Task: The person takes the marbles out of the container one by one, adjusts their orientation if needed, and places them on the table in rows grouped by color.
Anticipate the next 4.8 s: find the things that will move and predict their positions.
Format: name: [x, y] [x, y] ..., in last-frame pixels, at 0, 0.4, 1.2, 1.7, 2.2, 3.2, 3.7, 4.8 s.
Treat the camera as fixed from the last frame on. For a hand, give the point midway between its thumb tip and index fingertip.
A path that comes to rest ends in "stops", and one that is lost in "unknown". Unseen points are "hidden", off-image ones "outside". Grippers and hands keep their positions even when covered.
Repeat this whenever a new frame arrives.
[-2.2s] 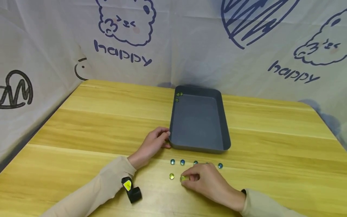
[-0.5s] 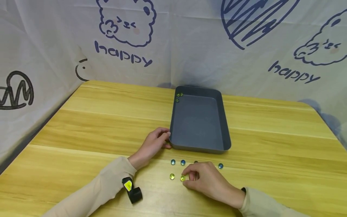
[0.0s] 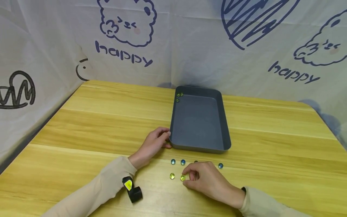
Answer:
right hand: [180, 175] [185, 176] [188, 162] [193, 144] [199, 120] [193, 95] [183, 97] [176, 101]

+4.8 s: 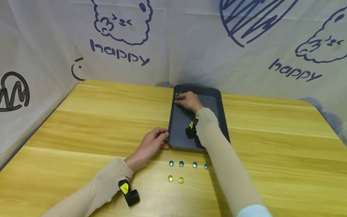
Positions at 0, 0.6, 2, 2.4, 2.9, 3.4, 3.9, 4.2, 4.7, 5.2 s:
yellow glass marble: [176, 100] [176, 101] [177, 102] [179, 99] [180, 97] [184, 95] [197, 93] [197, 96] [196, 110] [195, 129]
right hand: [174, 101] [174, 102] [176, 102] [177, 100] [178, 98] [182, 96] [194, 94] [194, 97] [193, 111] [192, 129]

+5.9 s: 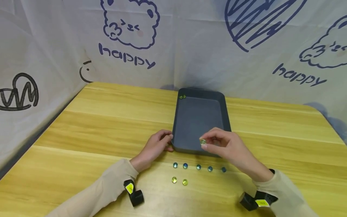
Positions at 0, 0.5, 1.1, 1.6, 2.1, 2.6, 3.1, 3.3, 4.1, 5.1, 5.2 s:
yellow glass marble: [203, 142] [203, 154] [204, 169] [201, 180] [203, 185] [200, 188] [199, 184] stops
right hand: [198, 141] [199, 152] [200, 165] [197, 175] [198, 181] [195, 184] [195, 182] stops

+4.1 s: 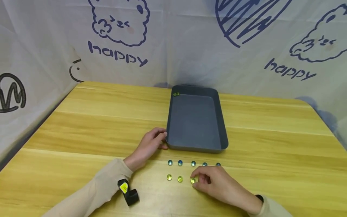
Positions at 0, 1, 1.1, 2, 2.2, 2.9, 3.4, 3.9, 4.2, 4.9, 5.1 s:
right hand: [189, 178] [189, 177] [189, 177] [190, 177] [190, 176] [200, 161] [205, 133] [206, 103] [206, 98] [187, 93] [180, 94]

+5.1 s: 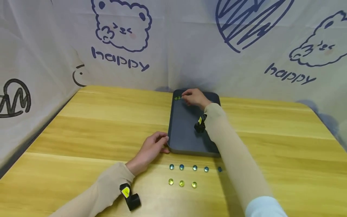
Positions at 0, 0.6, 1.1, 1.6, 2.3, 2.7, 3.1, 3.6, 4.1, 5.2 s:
yellow glass marble: [179, 98] [179, 98] [178, 99] [178, 100] [177, 102] [177, 102] [179, 96] [181, 96] [188, 97] [194, 121]
right hand: [181, 97] [178, 97] [177, 98] [176, 100] [175, 100] [175, 100] [177, 96] [179, 96] [186, 97] [191, 121]

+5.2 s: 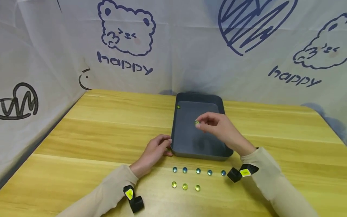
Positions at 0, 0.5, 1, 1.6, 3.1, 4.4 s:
yellow glass marble: [197, 123] [203, 120] [207, 129] [212, 148] [211, 185] [212, 189]
right hand: [194, 123] [200, 121] [203, 130] [209, 147] [207, 182] [207, 187]

